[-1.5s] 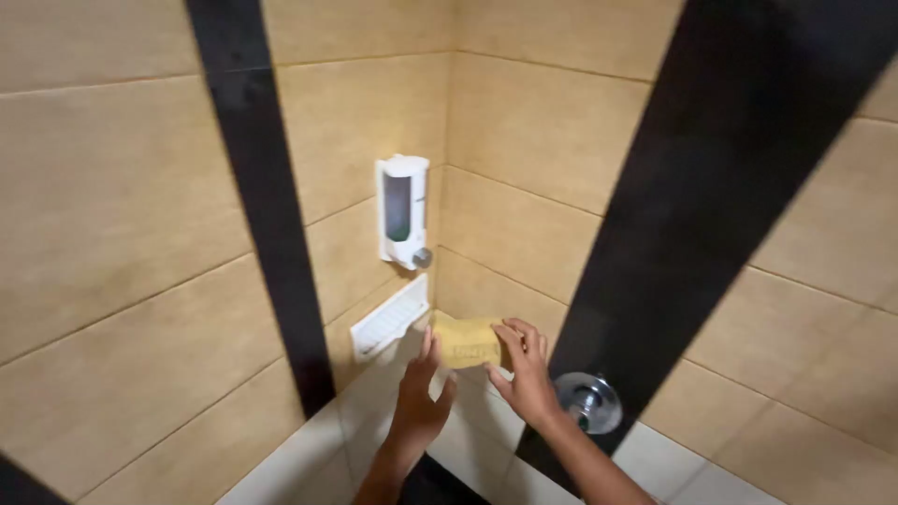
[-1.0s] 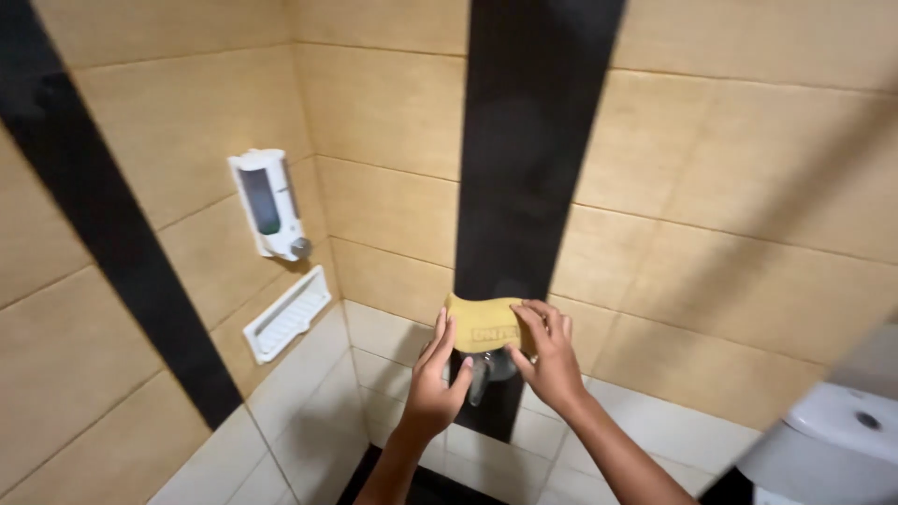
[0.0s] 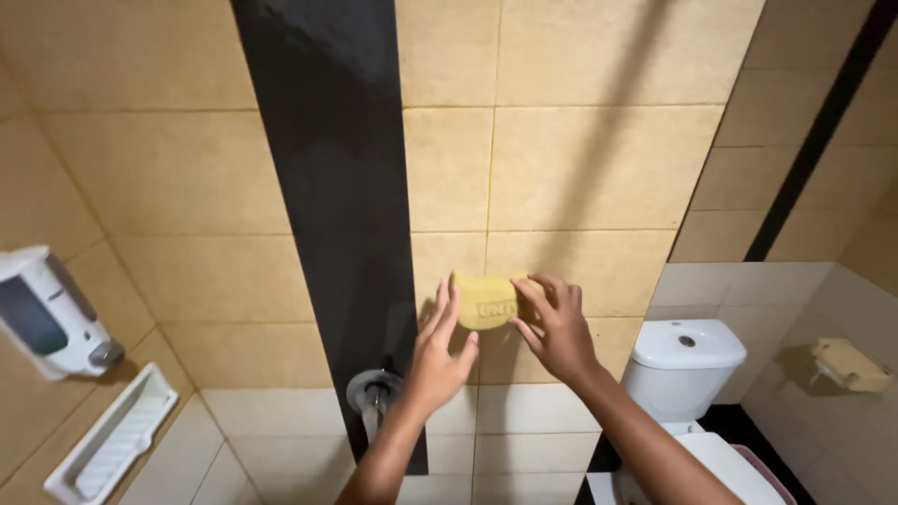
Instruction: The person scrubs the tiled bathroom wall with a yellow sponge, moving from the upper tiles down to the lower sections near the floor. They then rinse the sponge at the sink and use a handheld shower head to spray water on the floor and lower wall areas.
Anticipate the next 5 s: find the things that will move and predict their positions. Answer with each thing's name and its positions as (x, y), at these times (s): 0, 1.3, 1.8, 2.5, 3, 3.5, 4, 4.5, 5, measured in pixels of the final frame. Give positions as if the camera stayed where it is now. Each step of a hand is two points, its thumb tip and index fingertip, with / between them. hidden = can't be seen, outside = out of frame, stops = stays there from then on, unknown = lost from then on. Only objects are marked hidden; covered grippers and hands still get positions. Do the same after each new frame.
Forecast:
yellow sponge: (490, 299) (550, 242) (538, 296) (550, 348) (555, 328) (599, 194) (627, 177) (631, 263) (629, 321)
left hand: (476, 335)/(456, 278) (536, 274)/(527, 226) (529, 332)/(515, 284) (538, 387)/(529, 340) (548, 375)/(533, 319) (603, 238)/(575, 173) (625, 219)/(598, 162) (623, 303)/(604, 252) (626, 364)/(605, 314)
right hand: (513, 321)/(515, 280) (573, 270)/(568, 238) (562, 317)/(556, 288) (577, 366)/(568, 339) (585, 338)/(581, 310) (633, 204)/(632, 172) (651, 206)/(655, 170) (650, 287)/(651, 254) (651, 346)/(647, 312)

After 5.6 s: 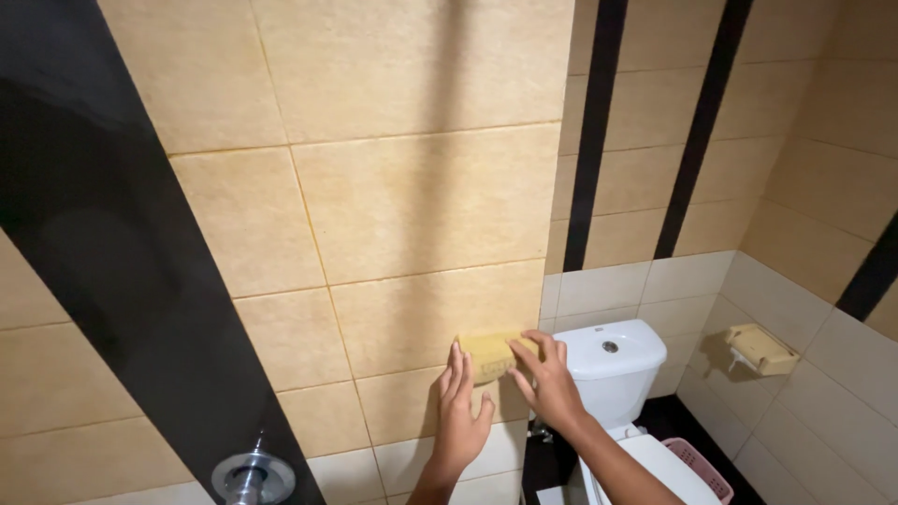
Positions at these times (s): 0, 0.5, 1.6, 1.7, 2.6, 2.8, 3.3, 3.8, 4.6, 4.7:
yellow sponge: (492, 355) (486, 278) (447, 295) (434, 292) (344, 303) (329, 301) (326, 370) (323, 375) (332, 365) (333, 366)
left hand: (486, 396)/(465, 350) (478, 318)/(456, 270) (440, 337)/(414, 284) (429, 333)/(402, 283) (341, 351)/(305, 297) (324, 347)/(291, 293) (320, 418)/(297, 368) (315, 421)/(295, 373) (320, 412)/(301, 366) (320, 413)/(301, 367)
right hand: (513, 372)/(510, 342) (505, 295)/(506, 262) (472, 309)/(472, 277) (458, 310)/(459, 277) (374, 316)/(369, 285) (358, 316)/(352, 284) (352, 387)/(340, 357) (347, 393)/(336, 364) (355, 401)/(357, 365) (357, 399)/(358, 364)

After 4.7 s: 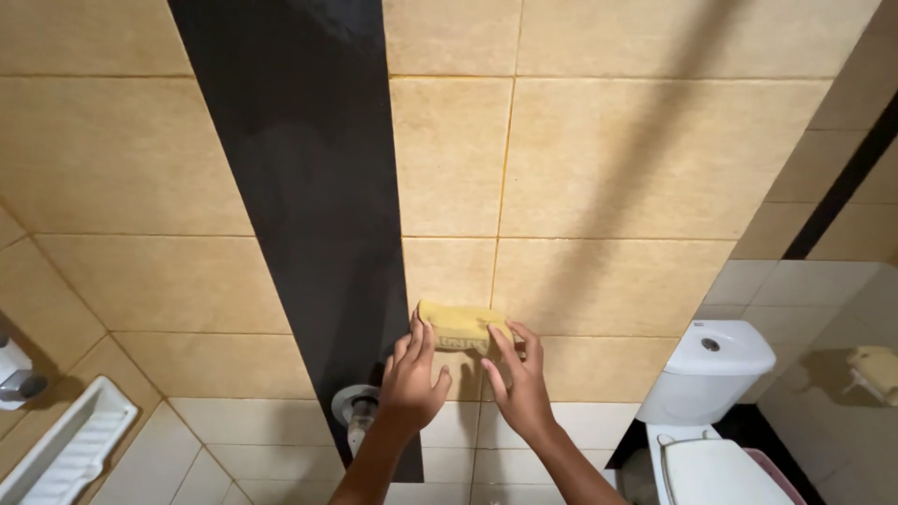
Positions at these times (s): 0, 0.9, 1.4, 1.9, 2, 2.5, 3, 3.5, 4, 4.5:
yellow sponge: (462, 325) (394, 285) (384, 354) (324, 263) (297, 238) (304, 334) (303, 320) (328, 330) (359, 388) (341, 308)
left hand: (446, 371)/(428, 322) (386, 324)/(356, 269) (376, 394)/(357, 348) (316, 299)/(277, 244) (293, 274)/(248, 218) (298, 374)/(269, 328) (290, 359)/(261, 308) (319, 374)/(291, 325) (348, 426)/(335, 382) (324, 351)/(301, 302)
right hand: (485, 363)/(489, 327) (420, 300)/(426, 270) (404, 377)/(402, 345) (358, 281)/(348, 244) (333, 256)/(324, 217) (329, 350)/(319, 325) (336, 338)/(328, 307) (361, 348)/(347, 320) (383, 405)/(375, 378) (373, 325)/(370, 295)

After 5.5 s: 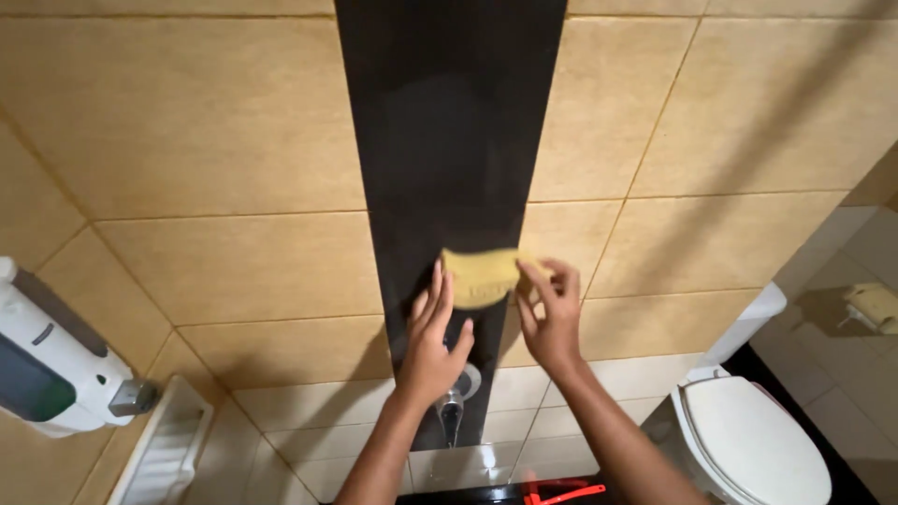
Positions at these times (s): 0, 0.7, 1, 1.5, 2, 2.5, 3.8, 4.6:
yellow sponge: (485, 276) (513, 356) (530, 334) (554, 318) (593, 315) (609, 328) (715, 304) (727, 318)
left hand: (469, 325)/(447, 269) (505, 394)/(487, 351) (521, 372)/(499, 326) (542, 358)/(523, 311) (578, 362)/(560, 304) (593, 372)/(582, 322) (700, 357)/(686, 299) (713, 369)/(702, 314)
right hand: (518, 293)/(520, 261) (542, 363)/(534, 342) (559, 342)/(557, 317) (580, 334)/(577, 308) (621, 328)/(626, 301) (636, 341)/(635, 316) (743, 315)/(756, 290) (751, 332)/(759, 306)

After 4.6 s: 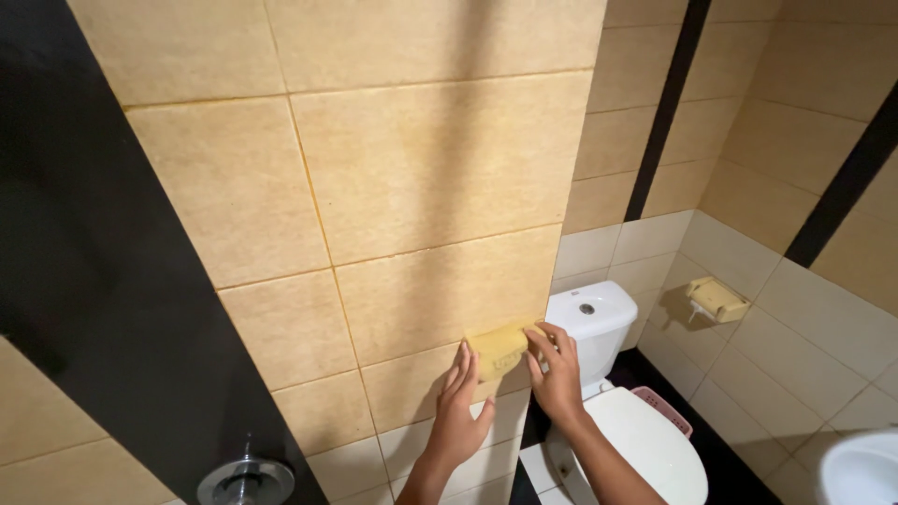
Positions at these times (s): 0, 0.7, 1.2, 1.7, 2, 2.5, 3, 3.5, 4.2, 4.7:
yellow sponge: (501, 348) (520, 293) (516, 290) (504, 288) (488, 343) (421, 269) (402, 359) (341, 274) (329, 385) (281, 312)
left hand: (491, 400)/(473, 348) (509, 344)/(492, 288) (509, 341)/(490, 286) (492, 336)/(472, 283) (477, 396)/(458, 343) (411, 313)/(379, 255) (395, 409)/(368, 359) (338, 311)/(286, 259) (324, 431)/(282, 387) (273, 360)/(223, 309)
right hand: (528, 356)/(527, 331) (550, 303)/(553, 278) (544, 297)/(550, 271) (531, 302)/(532, 274) (513, 352)/(513, 329) (456, 279)/(463, 251) (432, 368)/(425, 343) (373, 290)/(378, 258) (365, 393)/(359, 364) (321, 327)/(318, 292)

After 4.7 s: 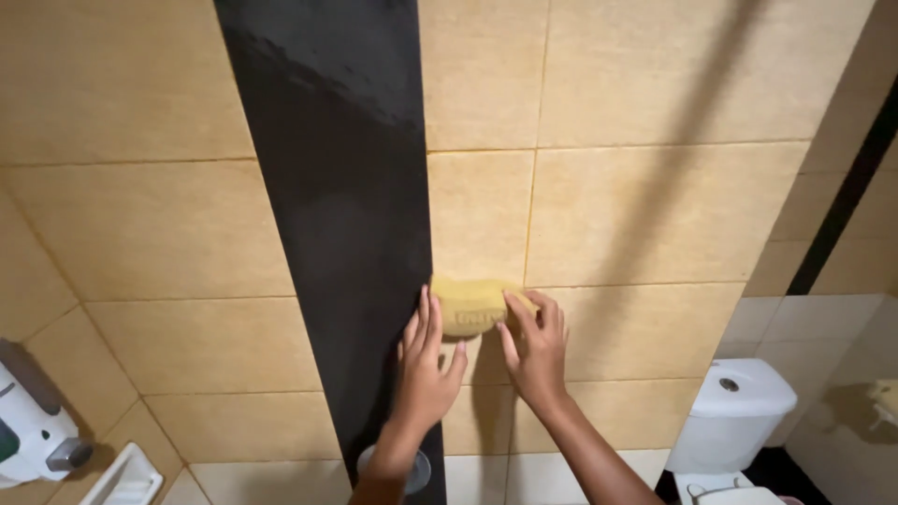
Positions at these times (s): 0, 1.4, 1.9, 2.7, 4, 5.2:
yellow sponge: (473, 306) (347, 367) (303, 350) (279, 381) (224, 323) (313, 438)
left hand: (461, 346)/(433, 295) (333, 407)/(306, 360) (292, 388)/(256, 340) (273, 425)/(236, 380) (228, 359)/(184, 322) (301, 481)/(281, 441)
right hand: (501, 326)/(507, 293) (374, 391)/(372, 362) (337, 368)/(338, 338) (314, 403)/(311, 378) (265, 350)/(251, 320) (343, 457)/(330, 431)

